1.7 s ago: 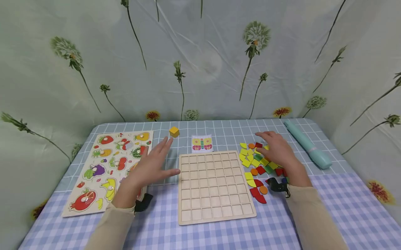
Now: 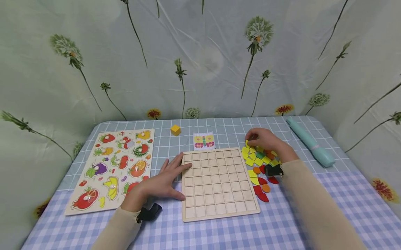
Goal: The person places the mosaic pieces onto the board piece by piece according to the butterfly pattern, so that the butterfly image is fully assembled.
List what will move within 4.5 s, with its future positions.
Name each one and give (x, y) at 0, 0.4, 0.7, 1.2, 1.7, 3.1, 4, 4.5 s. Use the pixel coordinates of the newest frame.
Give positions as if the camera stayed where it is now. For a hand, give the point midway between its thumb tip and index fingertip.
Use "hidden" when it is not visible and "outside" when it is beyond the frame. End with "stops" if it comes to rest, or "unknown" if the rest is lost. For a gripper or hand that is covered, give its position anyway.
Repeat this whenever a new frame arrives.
yellow square mosaic piece: (247, 144) (245, 140) (240, 143) (226, 143) (209, 148) (189, 163) stops
right hand: (245, 142) (243, 139) (237, 140) (225, 144) (207, 149) (187, 164) (186, 164) (194, 157)

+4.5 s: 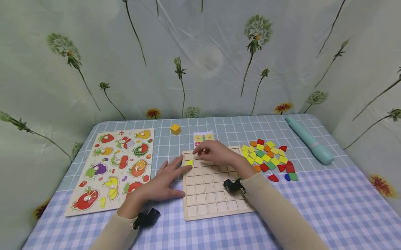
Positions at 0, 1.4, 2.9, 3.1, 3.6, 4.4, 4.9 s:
yellow square mosaic piece: (245, 149) (245, 149) (245, 148) (245, 148) (242, 141) (222, 143) (209, 152)
right hand: (194, 156) (243, 147) (245, 151) (245, 150) (241, 142) (221, 144) (208, 154)

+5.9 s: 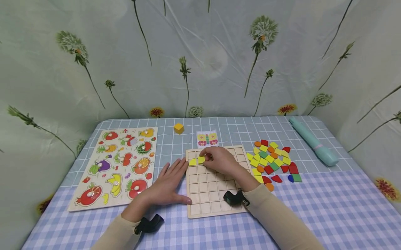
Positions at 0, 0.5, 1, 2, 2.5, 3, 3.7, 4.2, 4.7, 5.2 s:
yellow quarter-circle mosaic piece: (256, 150) (256, 150) (256, 150) (256, 150) (256, 150) (256, 150) (253, 148) (248, 145) (239, 145) (226, 150)
right hand: (200, 162) (201, 162) (200, 162) (224, 146) (243, 145) (253, 151) (251, 150) (247, 146) (237, 146) (226, 150)

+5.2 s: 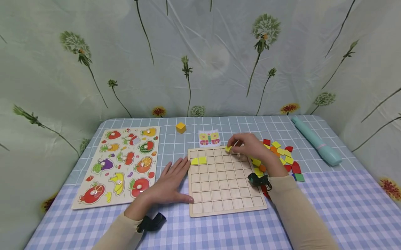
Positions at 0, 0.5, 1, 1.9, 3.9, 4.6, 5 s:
yellow quarter-circle mosaic piece: (228, 149) (219, 154) (212, 159) stops
right hand: (228, 149) (219, 155) (212, 163) (209, 162) (249, 155) stops

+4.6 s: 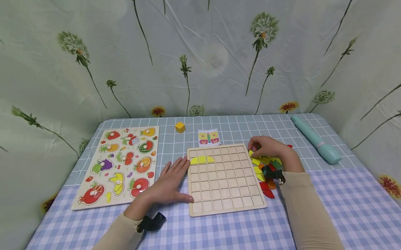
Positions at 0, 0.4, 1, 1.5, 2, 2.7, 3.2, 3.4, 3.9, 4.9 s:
yellow square mosaic piece: (256, 161) (256, 161) (256, 161) (256, 161) (256, 161) (257, 159) (251, 151) (245, 149) (227, 151) (199, 165)
right hand: (249, 154) (248, 152) (247, 150) (252, 152) (257, 156) (255, 162) (248, 153) (241, 149) (224, 153) (196, 168)

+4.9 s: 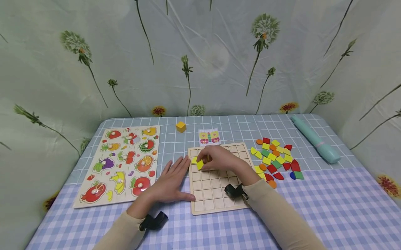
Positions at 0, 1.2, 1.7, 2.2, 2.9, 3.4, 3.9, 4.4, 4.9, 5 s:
yellow square mosaic piece: (266, 146) (266, 146) (266, 146) (266, 146) (266, 146) (266, 146) (266, 146) (266, 142) (255, 139) (252, 139)
right hand: (197, 167) (198, 168) (219, 152) (246, 140) (263, 146) (264, 147) (265, 148) (264, 145) (253, 140) (251, 141)

